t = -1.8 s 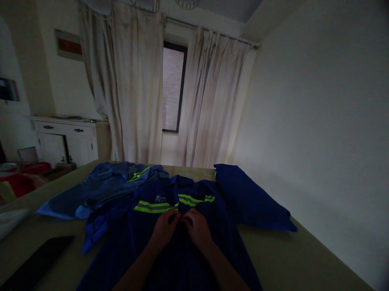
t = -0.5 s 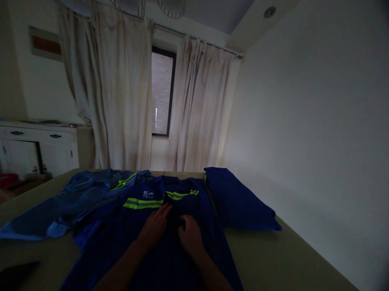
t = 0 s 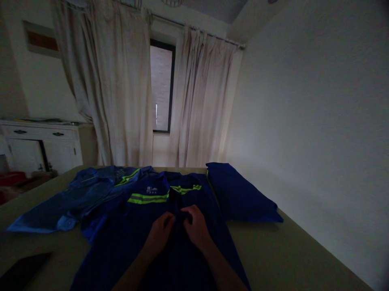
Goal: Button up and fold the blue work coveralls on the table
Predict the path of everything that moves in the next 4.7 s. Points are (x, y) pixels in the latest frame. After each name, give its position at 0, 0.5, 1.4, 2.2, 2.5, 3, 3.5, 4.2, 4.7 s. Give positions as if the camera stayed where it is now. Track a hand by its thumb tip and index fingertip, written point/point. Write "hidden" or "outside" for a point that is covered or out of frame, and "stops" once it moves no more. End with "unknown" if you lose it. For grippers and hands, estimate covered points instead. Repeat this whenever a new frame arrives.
left hand: (175, 216)/(177, 222) (174, 214)/(174, 220) (174, 212)/(173, 220) (173, 218)/(178, 217) (183, 234)/(184, 235) (184, 244)/(189, 240) (194, 255)/(185, 258) (180, 240)/(177, 249) (181, 239)/(177, 252)
right hand: (188, 220)/(181, 210) (179, 225)/(175, 222) (179, 225)/(175, 223) (182, 224)/(181, 222) (193, 217)/(188, 216) (197, 244)/(196, 235) (195, 237)/(193, 240) (185, 255)/(185, 250) (184, 252)/(182, 254)

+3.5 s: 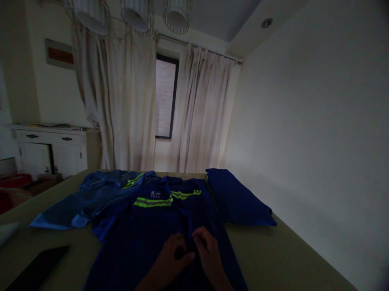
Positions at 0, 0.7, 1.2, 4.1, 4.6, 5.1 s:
dark blue work coverall jacket with neon stripes: (176, 231) (176, 231) (175, 232) (176, 242) (174, 241) (174, 239)
left hand: (193, 252)/(186, 255) (181, 239)/(178, 248) (183, 237)/(178, 249) unknown
right hand: (195, 236)/(193, 238) (186, 252)/(186, 247) (185, 249)/(183, 250) (238, 255)/(233, 241) outside/(212, 260) (239, 277)/(228, 255)

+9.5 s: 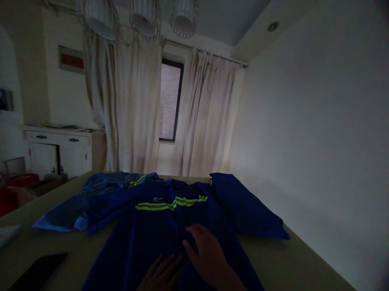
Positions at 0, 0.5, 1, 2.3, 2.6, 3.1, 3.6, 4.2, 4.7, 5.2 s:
right hand: (188, 242)/(186, 232) (179, 235)/(178, 223) (183, 228)/(180, 223) (185, 230)/(181, 228) (188, 225)/(183, 221) (185, 227)/(183, 226) (186, 227)/(183, 226) (185, 227)/(180, 226) stops

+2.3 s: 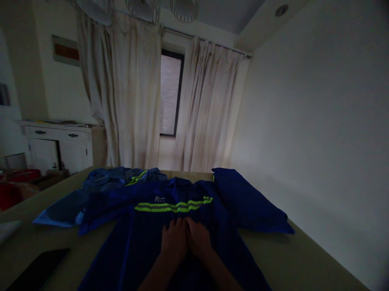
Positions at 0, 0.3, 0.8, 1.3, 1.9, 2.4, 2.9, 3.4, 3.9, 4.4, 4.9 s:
dark blue work coverall jacket with neon stripes: (179, 236) (179, 237) (181, 237) (182, 237) (181, 237) (181, 237) (181, 237) (180, 237) (180, 237) (179, 237) (179, 227)
left hand: (183, 234)/(187, 224) (184, 225)/(185, 225) (179, 226)/(182, 225) (182, 223)/(186, 226) (180, 225)/(184, 228) (180, 225)/(185, 228) (181, 223)/(184, 225) (181, 223)/(183, 225) (179, 226)/(182, 223) (182, 226)/(184, 224) (173, 216)/(178, 212)
right hand: (188, 226)/(184, 223) (192, 221)/(186, 216) (188, 222)/(186, 221) (189, 223)/(186, 221) (188, 223)/(183, 222) (188, 224)/(184, 225) (187, 225)/(183, 223) (188, 225)/(185, 225) (188, 222)/(184, 223) (190, 224)/(187, 221) (192, 236)/(187, 231)

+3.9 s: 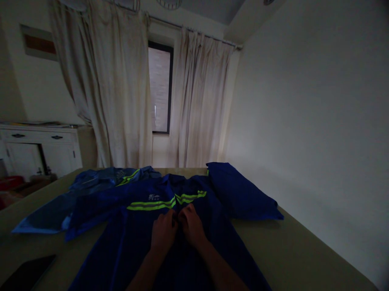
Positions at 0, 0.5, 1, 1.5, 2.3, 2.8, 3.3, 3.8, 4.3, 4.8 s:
dark blue work coverall jacket with neon stripes: (175, 231) (174, 231) (174, 221) (174, 222) (174, 228) stops
left hand: (173, 221)/(177, 217) (176, 221)/(179, 219) (168, 212)/(173, 208) (169, 225)/(176, 218) (176, 236)/(177, 235) (177, 232)/(176, 234) (174, 232)/(174, 234) (173, 237)/(174, 238) (172, 238)/(175, 239) (173, 234)/(179, 228)
right hand: (182, 216)/(179, 218) (185, 218)/(182, 215) (187, 229)/(181, 225) (182, 227)/(179, 224) (180, 231)/(179, 233) (181, 231)/(179, 229) (181, 227)/(178, 230) (180, 236)/(178, 233) (180, 237)/(178, 234) (180, 226)/(178, 231)

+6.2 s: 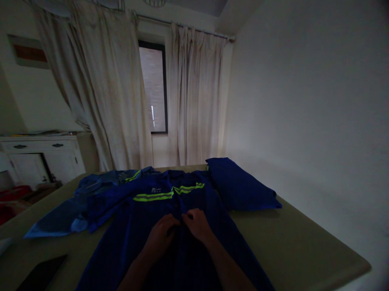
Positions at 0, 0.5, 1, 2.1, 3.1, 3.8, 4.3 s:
left hand: (172, 231)/(181, 227) (170, 231)/(181, 223) (170, 231)/(182, 224) (174, 224)/(177, 223) (176, 232)/(176, 235) (176, 231)/(178, 233) (176, 226)/(178, 229)
right hand: (183, 214)/(186, 225) (184, 214)/(185, 222) (183, 215)/(183, 222) (177, 218)/(180, 222) (181, 226)/(180, 226) stops

